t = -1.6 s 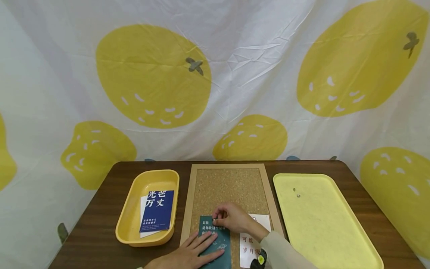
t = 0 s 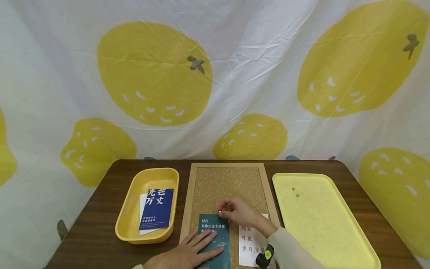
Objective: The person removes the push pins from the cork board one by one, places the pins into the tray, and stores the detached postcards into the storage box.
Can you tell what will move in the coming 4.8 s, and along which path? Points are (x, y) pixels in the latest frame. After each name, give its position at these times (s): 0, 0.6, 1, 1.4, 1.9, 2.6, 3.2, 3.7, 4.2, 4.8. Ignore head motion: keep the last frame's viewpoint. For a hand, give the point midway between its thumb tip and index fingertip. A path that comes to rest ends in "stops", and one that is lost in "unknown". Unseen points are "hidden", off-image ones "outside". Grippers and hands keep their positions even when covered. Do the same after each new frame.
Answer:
small metal push pin: (220, 212) (229, 206) (235, 204) (241, 200) (249, 197) (264, 194) (275, 194) (283, 196) (289, 197) (294, 200)
right hand: (221, 209) (229, 203) (237, 198) (243, 196) (249, 195) (264, 191) (274, 192) (280, 192) (286, 193) (291, 197)

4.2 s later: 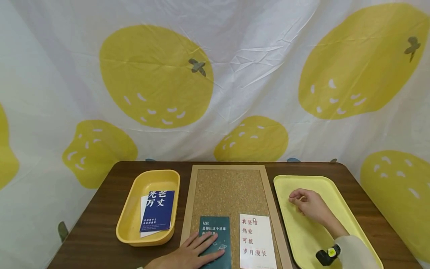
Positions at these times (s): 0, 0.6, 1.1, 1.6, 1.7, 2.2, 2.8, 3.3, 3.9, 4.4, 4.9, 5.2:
right hand: (287, 196) (292, 199) (293, 200) (293, 199) (293, 199) (293, 198) (293, 198) (293, 198) (292, 194) (283, 191) (274, 193) (267, 195)

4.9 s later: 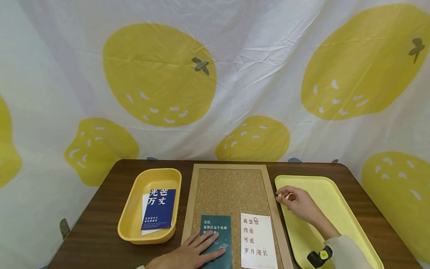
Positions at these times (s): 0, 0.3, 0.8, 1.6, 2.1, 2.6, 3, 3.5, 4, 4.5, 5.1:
right hand: (275, 193) (269, 195) (256, 198) (233, 210) (228, 213) (228, 214) (228, 214) (226, 213) (226, 213) (224, 220) (224, 221)

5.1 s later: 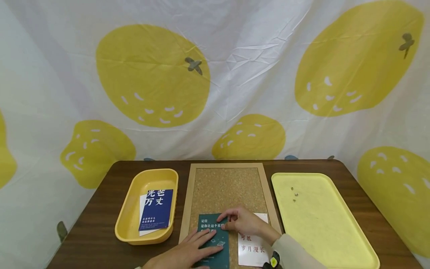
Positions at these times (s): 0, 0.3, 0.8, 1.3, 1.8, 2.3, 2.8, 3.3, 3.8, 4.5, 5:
left hand: (220, 251) (221, 248) (219, 242) (212, 229) (196, 214) (172, 196) (155, 188) (142, 184) (141, 189) (144, 197) (144, 198)

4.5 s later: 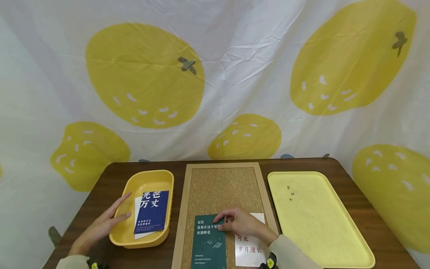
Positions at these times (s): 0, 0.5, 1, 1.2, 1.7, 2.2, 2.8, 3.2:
dark green postcard: (210, 241) (210, 242) (209, 241) (209, 241) (209, 240) (206, 238) (201, 226) (192, 214)
right hand: (218, 221) (218, 221) (218, 221) (218, 220) (217, 219) (214, 215) (209, 204) (201, 194)

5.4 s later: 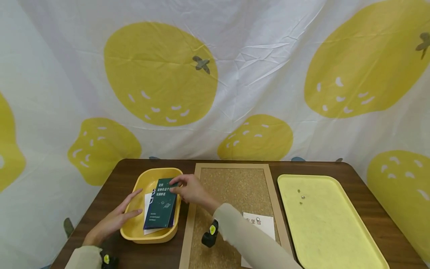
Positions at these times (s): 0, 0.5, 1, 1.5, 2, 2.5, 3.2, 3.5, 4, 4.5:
dark green postcard: (162, 203) (163, 206) (163, 208) (162, 209) (161, 209) (160, 211) (155, 215) stops
right hand: (175, 185) (174, 188) (173, 190) (173, 190) (172, 190) (172, 190) (173, 190) (174, 189) (186, 188) (203, 191)

